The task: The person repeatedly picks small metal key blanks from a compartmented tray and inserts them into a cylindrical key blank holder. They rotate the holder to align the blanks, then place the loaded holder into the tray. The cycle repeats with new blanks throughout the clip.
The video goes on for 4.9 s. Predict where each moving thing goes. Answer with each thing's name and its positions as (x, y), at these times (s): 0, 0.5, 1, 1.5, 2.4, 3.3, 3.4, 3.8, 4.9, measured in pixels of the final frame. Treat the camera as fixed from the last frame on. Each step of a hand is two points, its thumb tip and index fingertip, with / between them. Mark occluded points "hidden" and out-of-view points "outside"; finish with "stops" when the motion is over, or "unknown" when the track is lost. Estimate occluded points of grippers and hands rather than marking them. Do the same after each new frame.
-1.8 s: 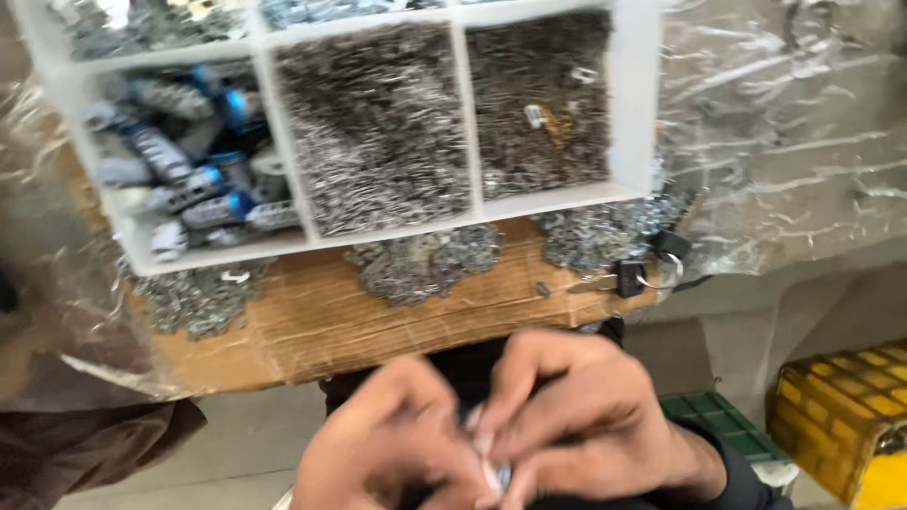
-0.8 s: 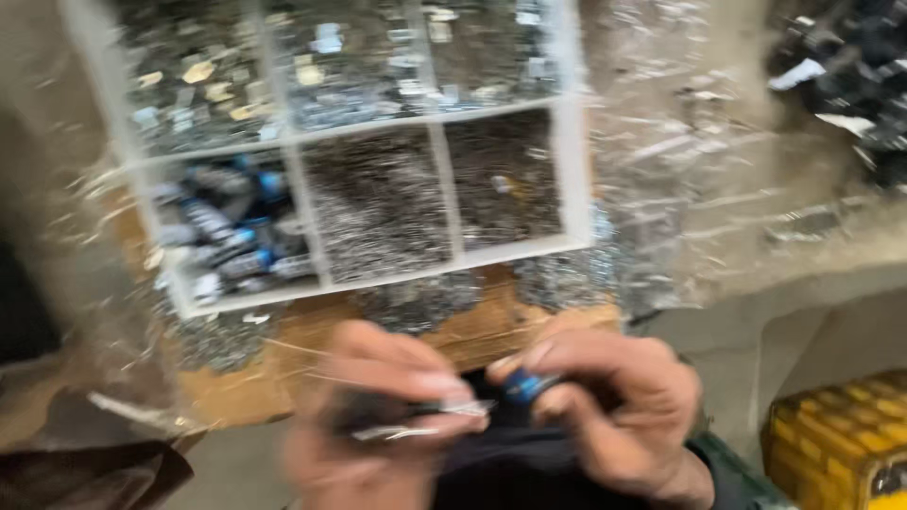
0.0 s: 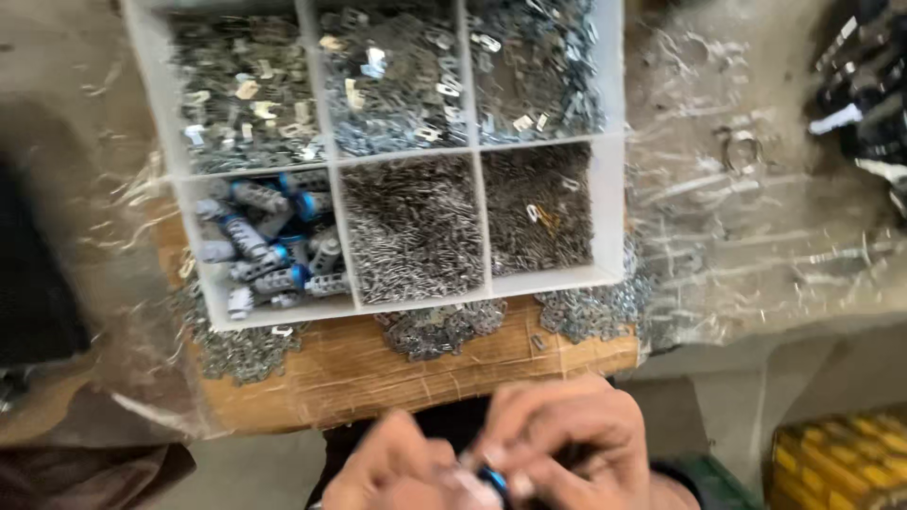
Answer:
grey lock cylinder with blue cap: hidden hidden (416, 188) (498, 192) (464, 235) (475, 200) (472, 205) (466, 231) (472, 196)
left hand: (467, 431)/(441, 443) (239, 420)/(209, 415) (336, 349)/(325, 337) (389, 245)/(391, 211) (423, 242)/(394, 237) (414, 232)/(390, 198) (424, 234)/(401, 215) (441, 224)/(413, 231) (425, 221)/(405, 189)
right hand: (509, 474)/(497, 470) (326, 250)/(345, 204) (439, 149)/(431, 140) (542, 151)/(506, 147) (469, 252)/(480, 207) (475, 233)/(485, 155) (480, 239)/(485, 167) (475, 251)/(483, 199) (475, 229)/(483, 158)

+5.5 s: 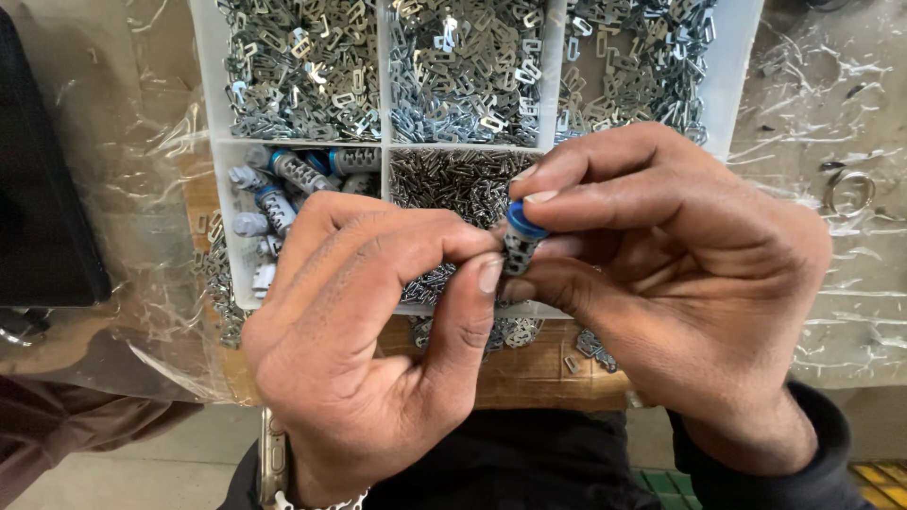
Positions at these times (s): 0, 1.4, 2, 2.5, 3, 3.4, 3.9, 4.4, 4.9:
grey lock cylinder with blue cap: (522, 238) (535, 252) (543, 213) (533, 228) (518, 253) (543, 210) (535, 231) (532, 235) (548, 211)
left hand: (496, 251)/(467, 240) (505, 273)/(475, 274) (482, 214)/(455, 199) (485, 259)/(454, 241) (477, 276)/(452, 261) (499, 233)/(467, 225) (507, 252)/(483, 235) (498, 256)/(477, 246) (476, 224)/(450, 209)
right hand: (525, 257)/(545, 209) (531, 286)/(551, 231) (543, 241)/(560, 175) (535, 249)/(559, 195) (515, 272)/(533, 225) (552, 236)/(576, 178) (537, 250)/(563, 197) (531, 260)/(558, 206) (549, 239)/(574, 161)

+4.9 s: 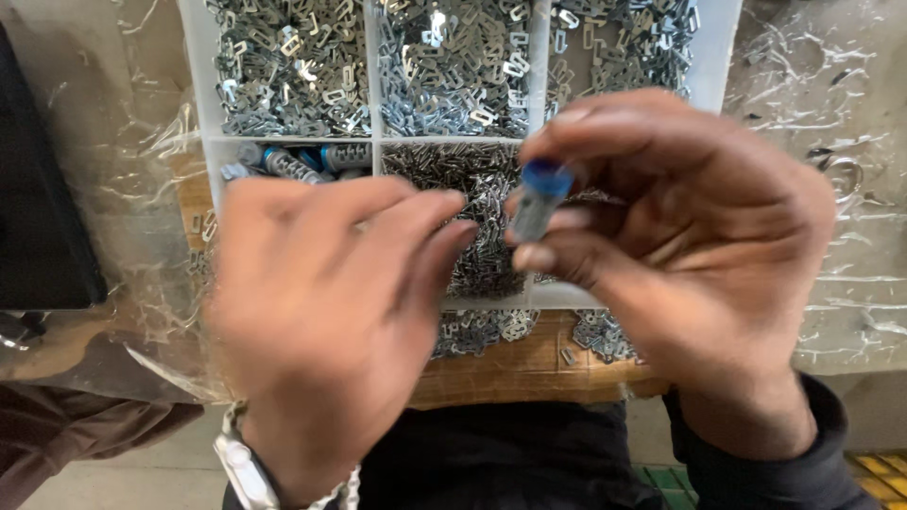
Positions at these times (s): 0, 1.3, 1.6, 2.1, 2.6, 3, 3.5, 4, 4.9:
grey lock cylinder with blue cap: (539, 201) (609, 232) (700, 465) (618, 449) (593, 456) (596, 443) (881, 452) (774, 422) (559, 467)
black-headed keys on a ring: hidden hidden hidden hidden hidden (568, 229) (696, 347) stops
left hand: (467, 215)/(441, 201) (433, 276)/(458, 220) outside/(894, 202) (834, 93)/(867, 92) (893, 83)/(857, 81) (436, 386)/(442, 371) (635, 398)/(658, 363) (453, 400)/(473, 385) (475, 393)/(479, 355)
right hand: (540, 229)/(562, 150) (648, 316)/(688, 212) (674, 490)/(723, 452) (607, 472)/(639, 444) (582, 476)/(612, 450) (583, 469)/(614, 435) (842, 458)/outside (748, 472)/(815, 417) (552, 498)/(573, 449)

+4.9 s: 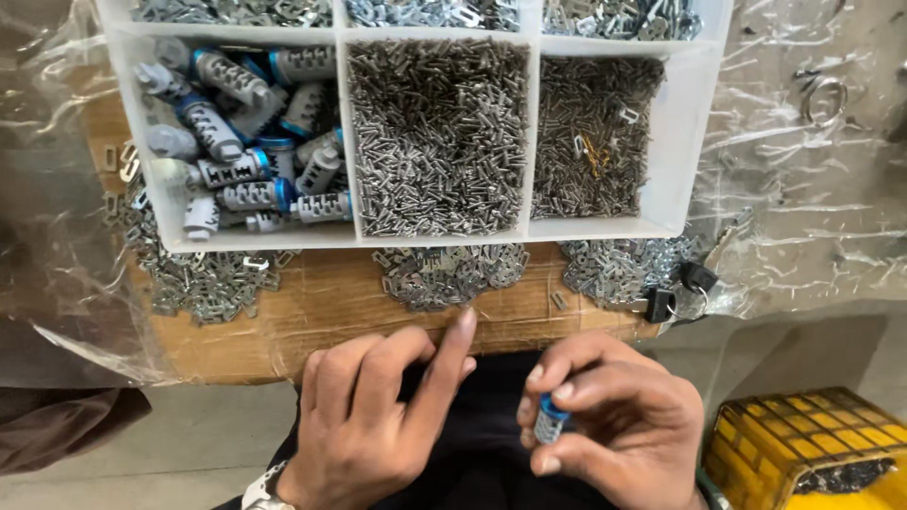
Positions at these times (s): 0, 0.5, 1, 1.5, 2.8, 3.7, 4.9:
grey lock cylinder with blue cap: (550, 421) (547, 423) (542, 416) (517, 416) (522, 415) (464, 440) (501, 399)
small flat metal wafer: hidden (479, 316) (453, 365) hidden hidden hidden hidden
left hand: (459, 354)/(463, 311) (432, 365)/(466, 331) (454, 368)/(475, 346) (469, 432)/(486, 429) (523, 420)/(519, 410) (358, 356)/(287, 293) (326, 362)/(324, 355)
right hand: (543, 452)/(563, 401) (534, 456)/(552, 404) (534, 448)/(551, 392) (512, 445)/(521, 393) (521, 445)/(529, 389) (465, 469)/(460, 407) (496, 432)/(508, 367)

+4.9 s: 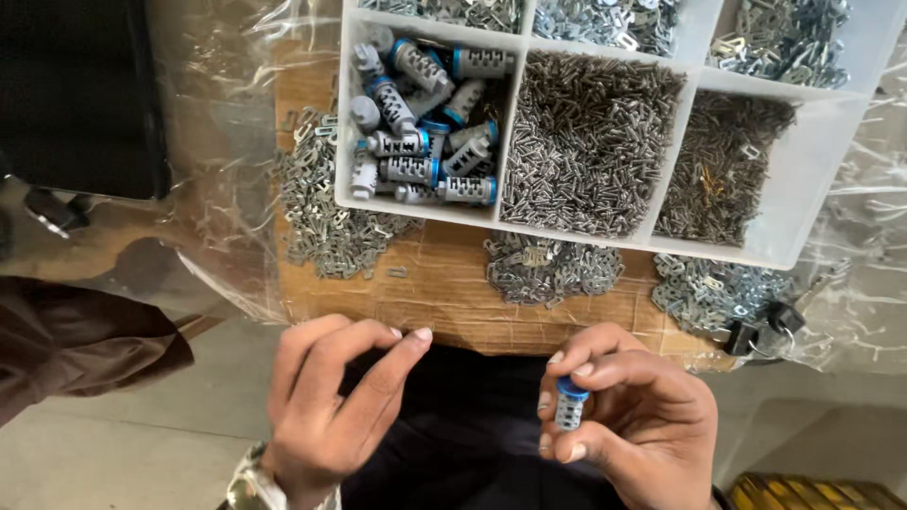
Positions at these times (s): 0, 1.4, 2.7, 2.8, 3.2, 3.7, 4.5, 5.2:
grey lock cylinder with blue cap: (570, 405) (540, 429) (657, 444) (649, 453) (597, 427) outside (576, 418) outside
left hand: (407, 340)/(411, 333) (378, 378)/(399, 367) (578, 370)/(592, 326) (567, 377)/(571, 339) (571, 403)/(594, 393) (518, 502)/(520, 460) (532, 407)/(531, 400) (657, 506)/(672, 440)
right hand: (560, 437)/(582, 375) (546, 450)/(547, 401) (646, 479)/(669, 422) (643, 490)/(665, 433) (592, 456)/(615, 401) outside/(550, 478) (573, 450)/(592, 392) outside/(665, 480)

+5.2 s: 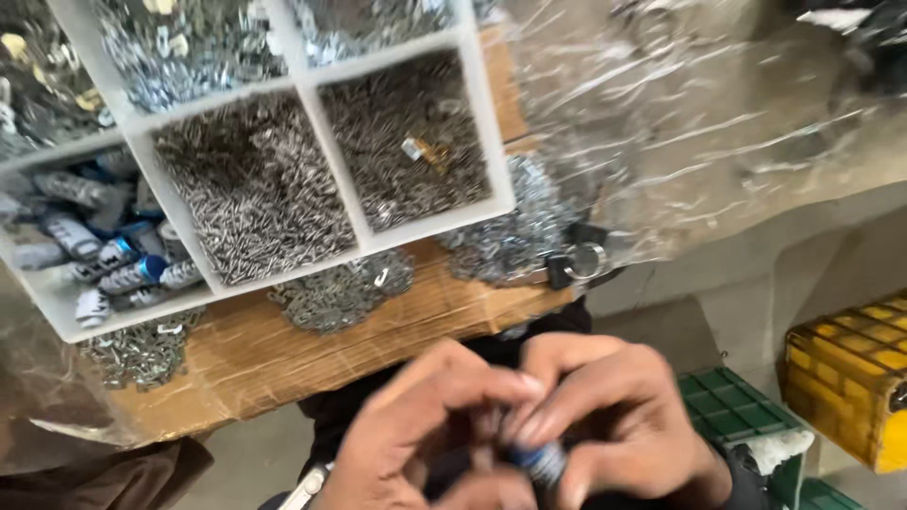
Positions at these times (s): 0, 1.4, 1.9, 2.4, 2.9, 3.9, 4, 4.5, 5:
grey lock cylinder with blue cap: (539, 462) (250, 335) hidden hidden hidden hidden hidden hidden hidden
black-headed keys on a ring: (578, 254) (259, 375) hidden hidden hidden hidden hidden hidden hidden
grey lock cylinder with blue cap: hidden hidden hidden (318, 109) (276, 172) (325, 183) (328, 172) (333, 199) (327, 208)
left hand: (523, 458)/(522, 390) (36, 428)/outside (49, 337)/outside (288, 211)/(260, 180) (246, 215)/(213, 178) (256, 204)/(221, 176) (254, 209)/(220, 179) (235, 186)/(214, 177) (258, 207)/(229, 194)
right hand: (570, 481)/(538, 426) (273, 336)/(205, 314) (133, 210)/(51, 150) (436, 148)/(421, 87) (330, 212)/(258, 151) (352, 168)/(316, 129) (349, 164)/(312, 128) (349, 225)/(335, 155) (360, 230)/(334, 176)

